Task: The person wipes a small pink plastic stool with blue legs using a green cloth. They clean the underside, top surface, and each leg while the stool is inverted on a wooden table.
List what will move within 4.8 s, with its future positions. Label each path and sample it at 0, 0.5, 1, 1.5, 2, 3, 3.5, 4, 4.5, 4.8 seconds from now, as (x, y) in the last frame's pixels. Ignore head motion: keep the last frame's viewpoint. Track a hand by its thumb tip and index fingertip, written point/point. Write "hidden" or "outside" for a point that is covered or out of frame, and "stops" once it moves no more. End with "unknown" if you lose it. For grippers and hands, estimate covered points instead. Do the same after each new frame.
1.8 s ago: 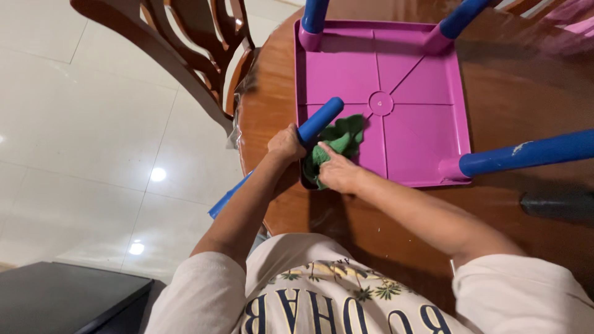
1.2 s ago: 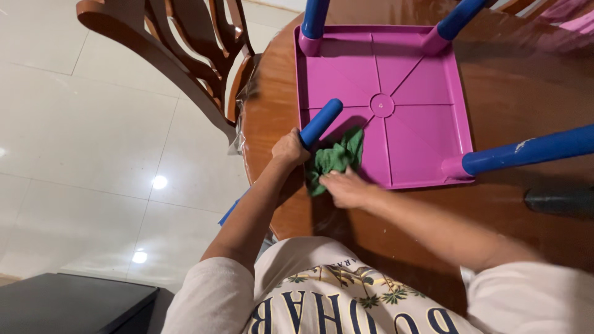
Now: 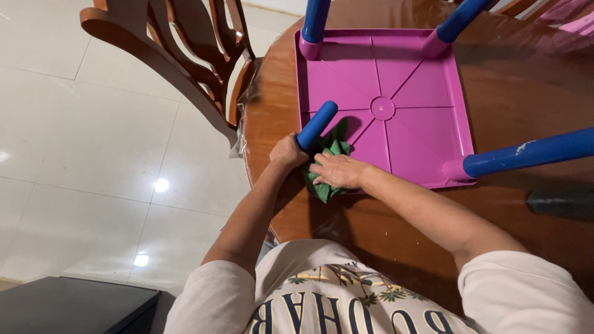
green cloth: (329, 160) (333, 185) (321, 173) (317, 186) (320, 183) (320, 185) (344, 178) (315, 165) (304, 172) (308, 168)
left hand: (308, 155)/(298, 137) (306, 159)/(300, 139) (306, 163)/(299, 137) (303, 161)/(298, 138) (305, 163)/(299, 137) (309, 161)/(299, 138) (308, 162)/(299, 141) (305, 165)/(298, 142) (304, 148)/(298, 127) (302, 146)/(295, 123)
right hand: (316, 183)/(318, 172) (335, 171)/(343, 176) (325, 191)/(326, 178) (332, 188)/(327, 184) (329, 186)/(332, 187) (324, 175)/(322, 174) (348, 166)/(337, 153) (332, 170)/(330, 163) (319, 192)/(320, 183) (317, 182)/(316, 174)

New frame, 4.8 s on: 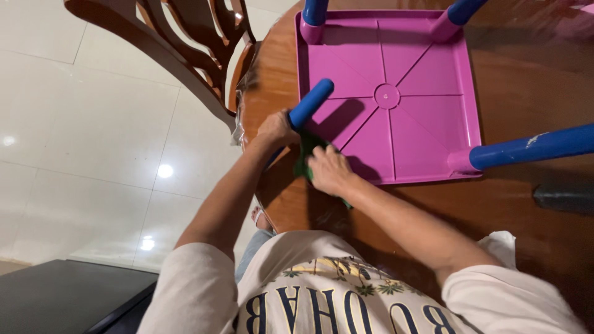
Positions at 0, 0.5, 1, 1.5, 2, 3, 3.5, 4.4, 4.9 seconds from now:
green cloth: (305, 158) (338, 185) (352, 181) (311, 177) (315, 176) (409, 127) (361, 172) (384, 172) (365, 194)
detached blue stool leg: (297, 118) (255, 46) (321, 67) (369, 94) (330, 64) (238, 85) (254, 84) (239, 61) (262, 59)
left hand: (299, 135)/(292, 111) (282, 42)/(258, 21) (355, 85)/(328, 58) (374, 113)/(371, 89) (348, 85)/(336, 51) (214, 51)/(213, 55) (261, 67)/(260, 66) (279, 74)/(269, 61) (298, 87)/(287, 54)
right hand: (315, 172)/(314, 163) (327, 162)/(339, 170) (367, 191)/(352, 173) (319, 188)/(315, 171) (319, 165)/(320, 155) (420, 132)/(410, 118) (366, 162)/(364, 142) (385, 154)/(398, 136) (381, 156)/(370, 147)

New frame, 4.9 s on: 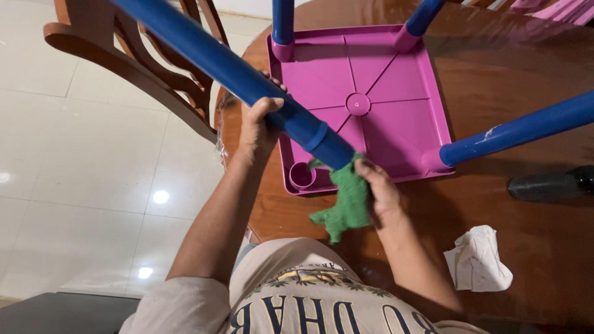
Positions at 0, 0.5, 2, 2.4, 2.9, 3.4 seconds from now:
green cloth: (348, 199) (340, 205) (331, 210) (319, 154) (321, 148) (326, 149)
detached blue stool leg: (241, 80) (260, 80) (259, 87) (290, 87) (323, 101) (343, 107)
left hand: (276, 103)/(265, 74) (290, 106)/(284, 83) (293, 105)/(285, 104) (304, 102)/(309, 116) (318, 115)/(321, 124) (339, 144)/(336, 138)
right hand: (360, 162)/(350, 155) (341, 183)/(341, 172) (339, 210)/(326, 181) (326, 173)/(328, 146) (318, 169)/(321, 138) (340, 150)/(353, 120)

